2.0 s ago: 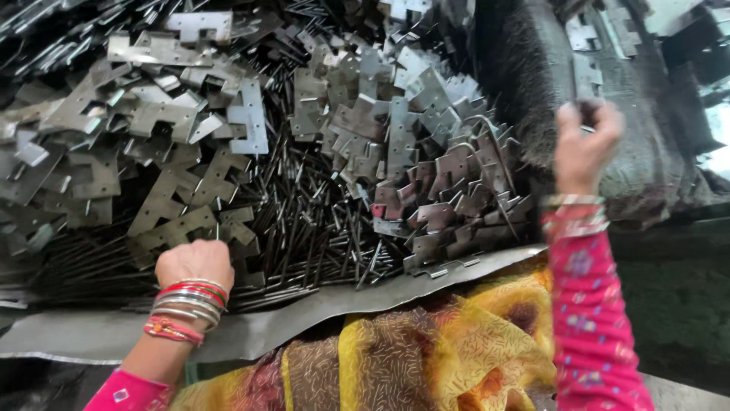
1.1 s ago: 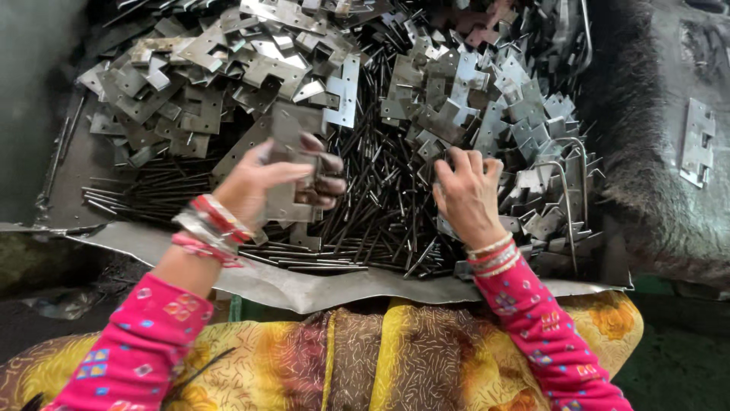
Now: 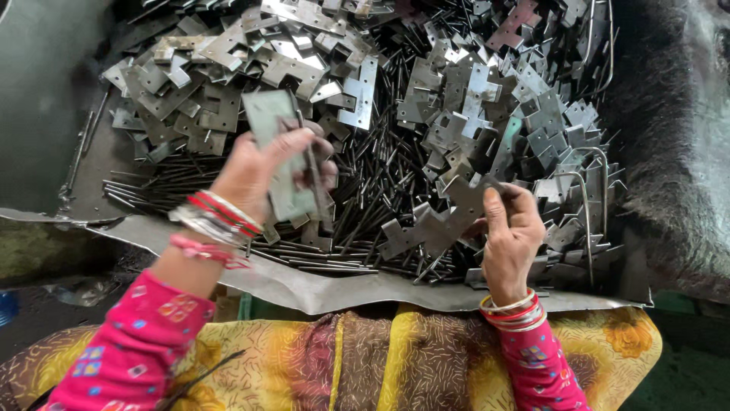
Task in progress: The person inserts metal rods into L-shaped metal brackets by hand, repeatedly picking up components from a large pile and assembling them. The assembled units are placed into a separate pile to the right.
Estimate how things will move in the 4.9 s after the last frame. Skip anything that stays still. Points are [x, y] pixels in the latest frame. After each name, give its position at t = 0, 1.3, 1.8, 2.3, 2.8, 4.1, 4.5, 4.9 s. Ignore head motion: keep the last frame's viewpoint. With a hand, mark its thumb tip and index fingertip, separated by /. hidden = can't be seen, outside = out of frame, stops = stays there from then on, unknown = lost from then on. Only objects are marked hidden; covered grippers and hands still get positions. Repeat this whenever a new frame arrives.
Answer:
notched steel hinge leaf: [279, 154] [454, 191] outside outside outside hidden hidden hidden
notched steel hinge leaf: [459, 213] [460, 188] outside outside outside hidden hidden hidden
notched steel hinge leaf: [408, 234] [408, 235] [408, 235] [408, 235] [398, 232] [364, 225] [491, 171] outside
notched steel hinge leaf: hidden [317, 193] [316, 200] [316, 173] [354, 214] [346, 220] [486, 170] outside
notched steel hinge leaf: hidden hidden hidden hidden [320, 192] [320, 192] [320, 192] [336, 201]
left hand: [312, 146]/[319, 146] [308, 207]/[292, 189] [309, 214]/[285, 190] [323, 170]/[325, 172] [359, 227]/[342, 219] [347, 189]/[375, 197] [339, 192]/[324, 186] [333, 211]/[299, 206]
right hand: [489, 194]/[489, 188] [473, 211]/[473, 198] outside [452, 235]/[440, 215] [414, 244]/[411, 219] [389, 233]/[389, 215] [515, 188]/[516, 182] outside

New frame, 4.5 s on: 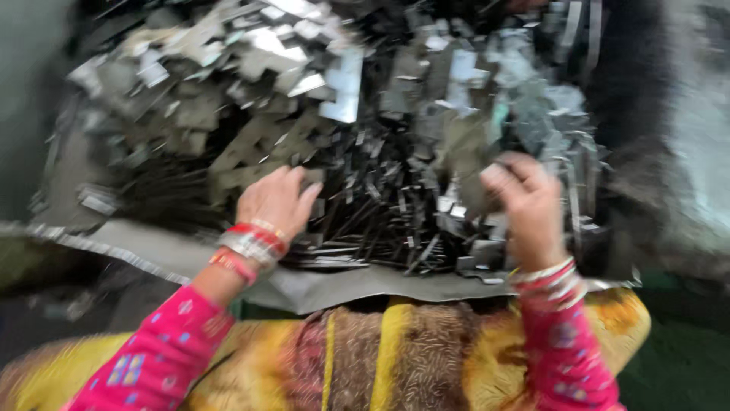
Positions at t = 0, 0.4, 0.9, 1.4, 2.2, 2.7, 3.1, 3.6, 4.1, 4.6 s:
notched steel hinge leaf: [469, 160] [726, 111] outside hidden hidden hidden hidden hidden hidden hidden
notched steel hinge leaf: [464, 160] [718, 114] [729, 132] hidden hidden hidden hidden hidden hidden hidden
notched steel hinge leaf: [310, 188] [314, 199] [357, 203] [226, 152] [306, 177] [318, 206] [315, 224] [346, 219] [574, 104] [701, 123]
notched steel hinge leaf: hidden hidden hidden hidden [412, 207] [415, 190] [324, 223] [354, 217] [582, 103] [707, 124]
thin metal rod: hidden hidden hidden hidden [325, 220] [322, 209] [341, 235] [367, 213] hidden hidden
notched steel hinge leaf: [242, 183] [242, 183] [242, 183] [242, 183] [242, 183] [242, 183] [242, 183] [242, 183] [250, 183] [273, 167]
left hand: [318, 189]/[303, 184] [315, 209]/[279, 206] [339, 207]/[334, 203] [257, 128]/[272, 148] [325, 207]/[324, 204] [331, 181]/[350, 180] [307, 174]/[352, 189] [328, 171]/[336, 188] [252, 195]/[243, 174] [232, 115]/[262, 136]
right hand: [493, 176]/[494, 170] outside [525, 176]/[537, 167] [430, 163]/[446, 152] [424, 206]/[419, 189] [416, 177]/[421, 158] [373, 208]/[370, 193] [371, 234]/[367, 219] [566, 146]/[579, 139] [708, 128]/outside

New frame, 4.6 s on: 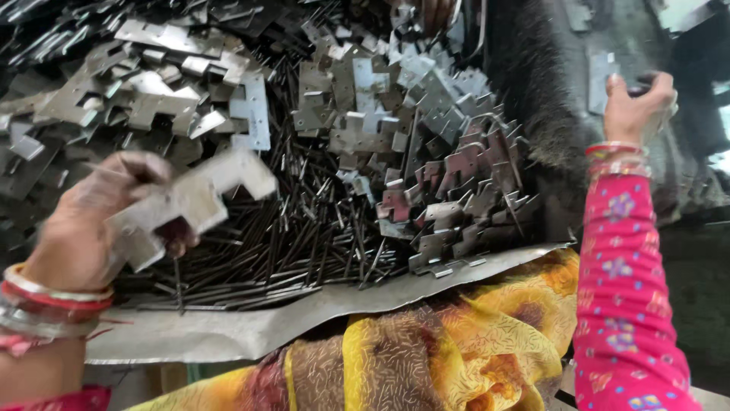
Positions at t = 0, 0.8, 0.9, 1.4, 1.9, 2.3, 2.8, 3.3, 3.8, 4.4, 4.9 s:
notched steel hinge leaf: [602, 82] [574, 86] [574, 86] [574, 86] hidden hidden hidden hidden hidden hidden hidden
notched steel hinge leaf: [607, 82] [576, 85] [576, 85] [576, 85] hidden hidden hidden hidden hidden hidden hidden
notched steel hinge leaf: [194, 208] [129, 192] [162, 179] [257, 206] [244, 233] [228, 242] [278, 234] [509, 70] [594, 54] [556, 80] [556, 80]
notched steel hinge leaf: hidden hidden [329, 144] [320, 166] [234, 220] [217, 245] [272, 234] [515, 67] [599, 53] [560, 79] [560, 79]
thin metal rod: hidden hidden hidden hidden [277, 231] [274, 235] [314, 215] hidden hidden hidden hidden
notched steel hinge leaf: [164, 194] [164, 194] [164, 194] [164, 194] [164, 194] [164, 194] [164, 194] [179, 184] [140, 181] [235, 191] [281, 211]
notched steel hinge leaf: hidden hidden hidden hidden hidden hidden hidden hidden hidden [364, 146] [347, 161]
left hand: [133, 167]/[174, 180] [178, 196]/[177, 172] [217, 192]/[210, 184] [275, 226]/[267, 221] [238, 189]/[278, 194] [196, 193]/[273, 195] [242, 189]/[238, 194] [187, 192]/[164, 181] [118, 166]/[152, 157] [255, 204]/[237, 208] [280, 224]/[262, 221]
right hand: [611, 85]/[632, 82] [361, 149]/[361, 126] [357, 153]/[356, 130] [340, 159]/[348, 153] [292, 218]/[293, 203] [309, 236]/[309, 219] [317, 243]/[311, 232] [525, 112]/[534, 108] [576, 81]/[598, 70] [369, 173]/[389, 163] [352, 182]/[365, 165]

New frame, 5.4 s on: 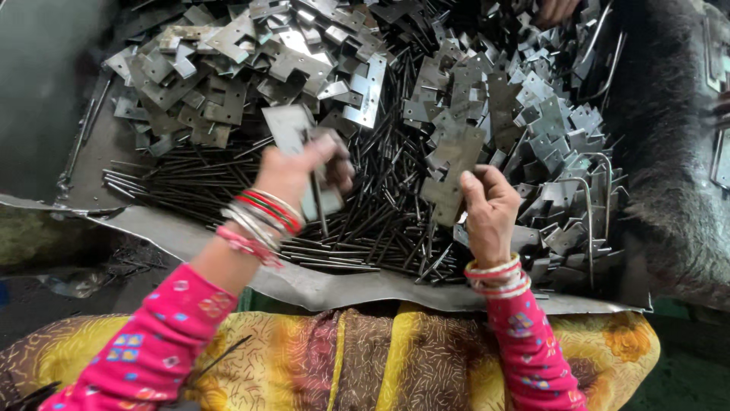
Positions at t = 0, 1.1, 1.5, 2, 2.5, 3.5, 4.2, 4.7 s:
notched steel hinge leaf: [302, 160] [348, 204] [369, 220] [375, 223] [711, 132] outside stops
notched steel hinge leaf: [453, 171] [428, 244] [416, 209] [382, 222] [721, 132] outside stops
thin metal rod: [316, 188] [364, 204] [384, 220] [396, 220] hidden hidden hidden hidden
notched steel hinge leaf: [319, 143] [319, 143] [319, 143] [319, 143] [319, 143] [303, 130] [365, 198] [373, 214]
notched steel hinge leaf: hidden hidden hidden hidden hidden hidden [466, 191] [474, 222]
left hand: [329, 139]/[337, 141] [364, 186]/[376, 185] [376, 187]/[398, 202] [377, 185]/[401, 193] [319, 172]/[305, 134] [317, 127]/[329, 125] [364, 216]/[353, 202] [369, 229]/[359, 214]
right hand: [464, 173]/[461, 173] [435, 260]/[451, 247] [420, 219]/[422, 211] [400, 237]/[393, 225] outside [460, 215]/[476, 193] [461, 206]/[478, 203] [480, 237]/[486, 233]

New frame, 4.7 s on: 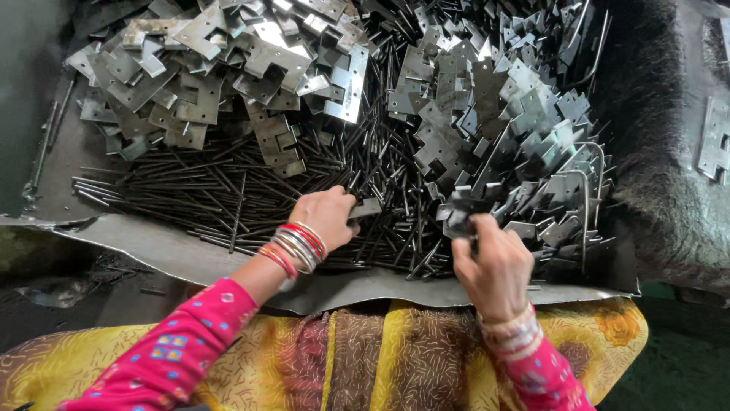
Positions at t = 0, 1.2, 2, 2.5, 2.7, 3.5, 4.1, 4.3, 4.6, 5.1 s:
notched steel hinge leaf: [359, 209] [351, 177] [336, 189] [369, 214] [391, 221] [678, 142] [700, 122] stops
notched steel hinge leaf: [461, 215] [442, 198] [437, 186] [379, 220] [398, 219] [693, 142] [708, 123] stops
thin metal rod: hidden hidden [352, 196] [388, 208] [410, 215] hidden hidden hidden hidden hidden
notched steel hinge leaf: hidden hidden hidden hidden hidden [338, 155] [312, 157] [353, 198] [318, 157] [353, 198]
notched steel hinge leaf: hidden hidden hidden hidden hidden hidden hidden hidden [509, 91] [496, 168]
left hand: [356, 224]/[346, 209] [354, 180]/[352, 177] [354, 166]/[364, 165] [375, 184]/[394, 188] [385, 172]/[391, 171] [314, 120]/[318, 108] [304, 168]/[320, 139] [359, 181]/[372, 183] [333, 173]/[323, 172] [343, 213]/[338, 203]
right hand: [467, 229]/[474, 225] [465, 231]/[474, 220] [452, 231]/[454, 211] [394, 243]/[397, 218] [411, 242]/[408, 220] [691, 165]/[703, 155] [593, 180]/[612, 172] [531, 165]/[555, 152] [486, 111]/[515, 109] [501, 205]/[516, 185]

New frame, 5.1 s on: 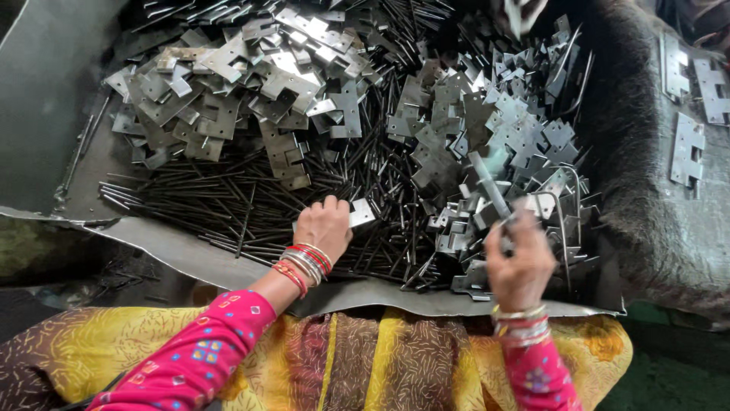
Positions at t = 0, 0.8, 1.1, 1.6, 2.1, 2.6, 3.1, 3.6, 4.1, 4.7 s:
notched steel hinge leaf: [356, 213] [325, 197] [323, 201] [338, 220] [372, 236] [389, 235] [666, 171] outside [719, 178] [719, 178]
notched steel hinge leaf: [492, 188] [462, 194] [480, 191] [370, 204] [379, 234] [394, 234] [674, 171] outside [723, 178] [723, 178]
thin metal rod: hidden [368, 217] [350, 182] [347, 220] [391, 219] [408, 224] hidden hidden hidden hidden
notched steel hinge leaf: [285, 154] [285, 154] [285, 154] [285, 154] [285, 154] [285, 154] [288, 162] [291, 166] [302, 187] [308, 188]
left hand: [346, 228]/[341, 217] [340, 223]/[337, 220] [347, 201]/[356, 183] [337, 185]/[362, 195] [369, 188]/[376, 206] [288, 176]/[288, 162] [282, 180]/[255, 162] [303, 181]/[284, 171] [299, 144]/[307, 154] [308, 195]/[311, 188]
right hand: [496, 224]/[510, 204] [474, 212]/[481, 208] [496, 213]/[496, 206] [387, 245]/[391, 222] [390, 247]/[389, 228] [399, 248]/[400, 232] [668, 194]/[674, 191] outside [461, 163]/[492, 168] [516, 183]/[529, 174]

